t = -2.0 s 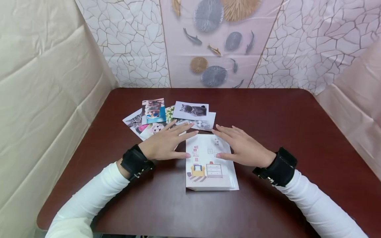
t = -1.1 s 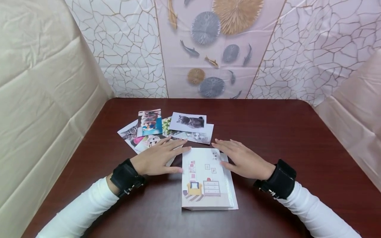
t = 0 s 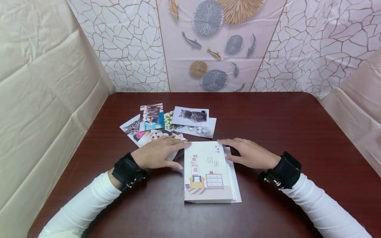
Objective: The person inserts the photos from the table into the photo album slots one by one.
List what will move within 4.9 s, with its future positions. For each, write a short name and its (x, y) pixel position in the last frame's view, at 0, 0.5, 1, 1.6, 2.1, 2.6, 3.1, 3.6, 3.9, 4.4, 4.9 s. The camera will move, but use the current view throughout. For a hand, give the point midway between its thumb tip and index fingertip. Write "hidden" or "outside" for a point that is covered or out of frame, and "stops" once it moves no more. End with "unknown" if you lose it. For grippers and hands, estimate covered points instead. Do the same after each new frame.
white illustrated photo album: (211, 172) (212, 171) (213, 173) (211, 173) (210, 174) (205, 174) (198, 174) (198, 176) (201, 180) (205, 183) (207, 184)
left hand: (191, 156) (193, 154) (196, 153) (194, 149) (190, 141) (183, 139) (173, 131) (175, 138) (179, 146) (186, 155) (187, 153)
right hand: (225, 150) (226, 145) (221, 146) (211, 161) (205, 171) (206, 171) (209, 170) (212, 166) (213, 165) (217, 166) (217, 166)

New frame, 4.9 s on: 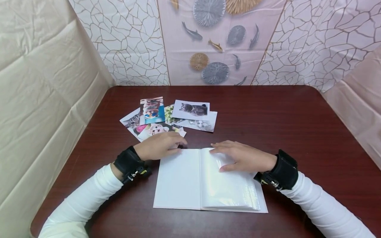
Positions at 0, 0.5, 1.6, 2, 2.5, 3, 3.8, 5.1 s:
photo of a pale kitten with raised paws: (162, 132) (162, 132) (165, 134) (170, 132) (172, 124) (180, 121) (189, 122) (199, 121)
left hand: (187, 147) (161, 130) (156, 132) (162, 126) (161, 116) (168, 116) (176, 115) (187, 113)

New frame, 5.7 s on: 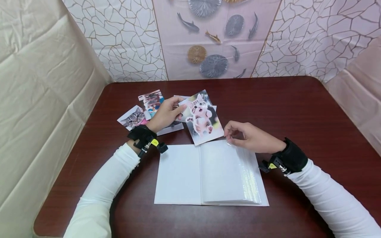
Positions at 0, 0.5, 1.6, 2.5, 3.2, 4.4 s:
photo of a pale kitten with raised paws: (201, 118) (203, 119) (211, 119) (214, 119) (213, 118) (211, 117)
left hand: (191, 105) (194, 104) (201, 123) stops
right hand: (231, 140) (231, 140) (231, 141) (232, 132) (228, 132) (225, 130)

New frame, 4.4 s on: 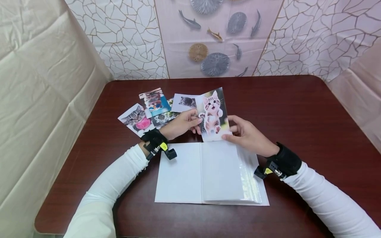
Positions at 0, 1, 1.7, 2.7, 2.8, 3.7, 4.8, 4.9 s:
left hand: (203, 121) (204, 121) (204, 121) (203, 106) (203, 106) (204, 108) stops

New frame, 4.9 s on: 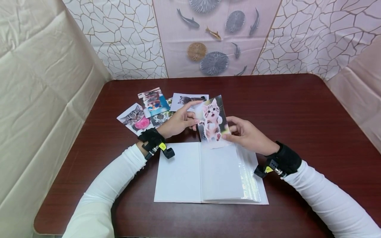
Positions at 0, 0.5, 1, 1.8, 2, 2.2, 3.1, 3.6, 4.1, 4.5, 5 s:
photo of a pale kitten with raised paws: (213, 122) (212, 123) (213, 126) (214, 129) (214, 131) (214, 131) (215, 135) (216, 137) stops
left hand: (204, 110) (205, 110) (205, 111) (206, 114) (206, 114) (206, 115) (207, 117) stops

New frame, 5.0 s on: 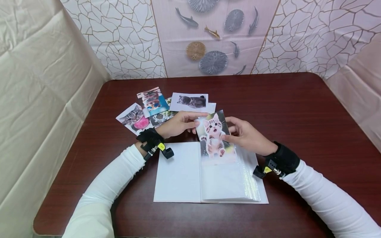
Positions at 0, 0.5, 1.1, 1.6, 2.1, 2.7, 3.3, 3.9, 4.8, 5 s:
photo of a pale kitten with raised paws: (216, 138) (216, 139) (216, 143) (217, 146) (217, 147) (217, 148) (217, 151) (218, 153) (219, 159) (219, 161)
left hand: (207, 119) (207, 120) (208, 123) (209, 124) (209, 125) (210, 127) (210, 129) (211, 130) (211, 134) (212, 135)

